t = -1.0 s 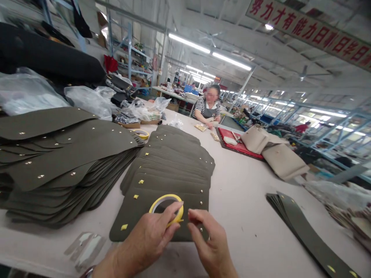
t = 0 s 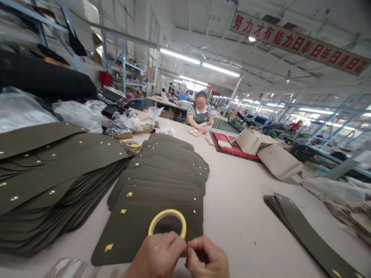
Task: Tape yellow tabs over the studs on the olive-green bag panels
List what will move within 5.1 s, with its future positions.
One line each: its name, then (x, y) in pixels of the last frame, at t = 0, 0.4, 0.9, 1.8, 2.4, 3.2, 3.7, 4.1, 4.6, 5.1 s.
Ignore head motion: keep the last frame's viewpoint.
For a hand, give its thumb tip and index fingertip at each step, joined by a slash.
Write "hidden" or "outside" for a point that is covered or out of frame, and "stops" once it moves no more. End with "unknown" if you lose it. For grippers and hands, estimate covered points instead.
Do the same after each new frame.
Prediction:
yellow tape roll: (168, 229) (169, 217) (165, 220) (165, 218) (169, 231) (169, 222) (169, 224) (168, 224) (169, 221) (170, 224)
olive-green bag panel: (145, 232) (145, 232) (145, 232) (145, 232) (145, 232) (145, 232) (145, 232) (145, 232) (131, 253) (135, 250)
yellow tape tab: hidden (200, 232) (195, 241) hidden hidden outside stops
yellow tape tab: hidden hidden hidden hidden hidden (196, 224) (193, 222) (191, 220) (189, 238) (189, 238)
left hand: (179, 246)/(179, 257) (181, 239)/(185, 242) (171, 241)/(178, 242) (171, 234)/(178, 238) (178, 249)/(184, 230) (178, 242)/(182, 248) (177, 247)/(179, 249) (176, 245)/(180, 247) (178, 236)/(186, 228) (180, 240)/(186, 237)
right hand: (188, 248)/(186, 256) (200, 229)/(201, 234) (196, 238)/(195, 245) (196, 238)/(194, 244) (190, 253)/(181, 244) (195, 221)/(195, 226) (194, 218)/(193, 217) (195, 225)/(191, 225) (193, 238)/(190, 236) (191, 242)/(185, 246)

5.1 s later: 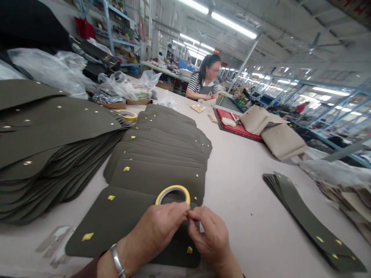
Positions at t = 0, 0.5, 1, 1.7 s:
yellow tape roll: (173, 201) (180, 199) (172, 197) (176, 196)
left hand: (184, 216)/(190, 213) (189, 216)/(189, 222) (181, 215)/(183, 219) (187, 215)/(185, 216)
right hand: (195, 218)/(189, 222) (197, 201)/(198, 208) (196, 198)/(195, 204) (193, 200)/(194, 202)

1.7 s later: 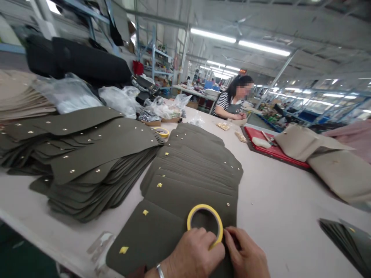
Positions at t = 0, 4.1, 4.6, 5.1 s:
yellow tape roll: (205, 225) (208, 219) (207, 211) (207, 205)
left hand: (218, 255)/(215, 256) (219, 245)/(230, 226) unknown
right hand: (225, 236)/(224, 238) (225, 248)/(215, 244) unknown

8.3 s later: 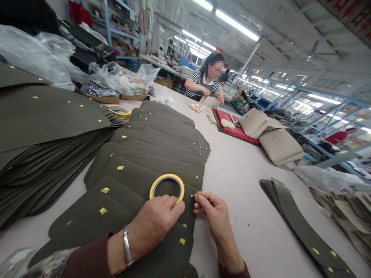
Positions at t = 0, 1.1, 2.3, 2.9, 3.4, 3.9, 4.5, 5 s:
olive-green bag panel: (147, 178) (147, 178) (147, 178) (147, 178) (147, 178) (145, 192) (140, 193) (140, 193)
yellow tape tab: (196, 196) (187, 204) (184, 260) stops
yellow tape tab: hidden hidden (201, 201) (192, 200) (189, 209) (186, 220) (186, 221) (186, 223)
left hand: (178, 210)/(179, 216) (174, 206)/(179, 207) (178, 210)/(179, 214) (173, 208)/(175, 211) (173, 209)/(178, 213) unknown
right hand: (197, 195)/(195, 197) (189, 206)/(187, 210) (200, 201)/(198, 204) (194, 200)/(193, 199) (195, 202)/(191, 204) (191, 219)/(187, 220) (189, 212)/(182, 217) (197, 194)/(196, 197)

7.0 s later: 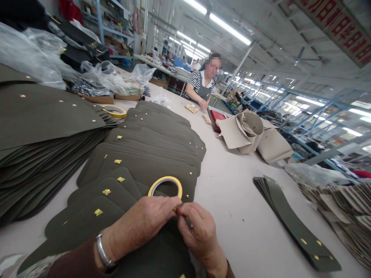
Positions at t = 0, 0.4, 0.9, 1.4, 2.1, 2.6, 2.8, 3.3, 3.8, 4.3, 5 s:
yellow tape roll: (165, 193) (166, 194) (162, 187) (162, 187) (164, 190) (162, 190) (164, 183) (160, 179) (158, 180) (156, 184) (154, 177)
olive-green bag panel: (146, 175) (146, 175) (146, 175) (146, 175) (145, 174) (142, 173) (142, 173) (142, 173) (142, 173) (142, 173) (131, 177)
yellow tape tab: hidden hidden hidden hidden hidden hidden hidden (190, 187) (184, 188) (185, 189) (174, 211)
left hand: (174, 211)/(180, 208) (176, 215)/(176, 224) (171, 207)/(173, 209) (174, 201)/(174, 209) (175, 207)/(182, 191) (173, 202)/(176, 208) (174, 198)/(176, 208) (167, 195)/(171, 199) (165, 196)/(170, 199) (167, 198)/(167, 202) (164, 192)/(169, 192)
right hand: (184, 214)/(175, 218) (184, 208)/(182, 212) (188, 195)/(186, 201) (190, 198)/(187, 202) (187, 207)/(182, 200) (186, 204)/(179, 207) (184, 200)/(180, 204) (192, 187)/(189, 190) (186, 188)/(184, 192) (188, 192)/(185, 194) (182, 192)/(185, 184)

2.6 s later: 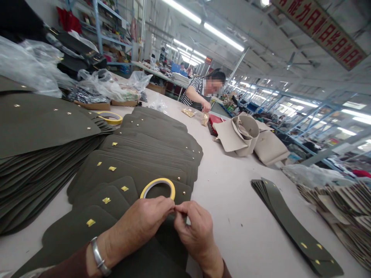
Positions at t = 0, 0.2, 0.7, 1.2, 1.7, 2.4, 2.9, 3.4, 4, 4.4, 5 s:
yellow tape roll: (158, 195) (160, 189) (156, 185) (154, 186) (152, 189) (149, 183) (149, 185) (151, 188) (157, 192) (155, 190) (152, 192)
olive-green bag panel: (140, 179) (140, 179) (140, 179) (140, 179) (140, 179) (126, 184) stops
yellow tape tab: hidden hidden (186, 192) (181, 193) (181, 194) (169, 217) (169, 217) (169, 217) (169, 217) hidden hidden
yellow tape tab: hidden hidden hidden hidden hidden hidden hidden hidden hidden (181, 196) (173, 211)
left hand: (168, 208)/(172, 215) (169, 204)/(172, 214) (163, 201)/(168, 205) (162, 201)/(166, 205) (163, 204)/(164, 208) (160, 198)/(165, 198) (161, 200)/(170, 189) (162, 202)/(171, 193) (164, 207)/(166, 215) (164, 207)/(164, 212) (163, 208)/(164, 212)
right hand: (182, 210)/(175, 213) (180, 205)/(176, 209) (188, 192)/(186, 195) (183, 193)/(181, 197) (185, 197)/(182, 199) (179, 197)/(182, 188) (185, 188)/(187, 183) (172, 203)/(164, 205) (175, 197)/(175, 201) (181, 194)/(180, 196) (176, 212)/(172, 218)

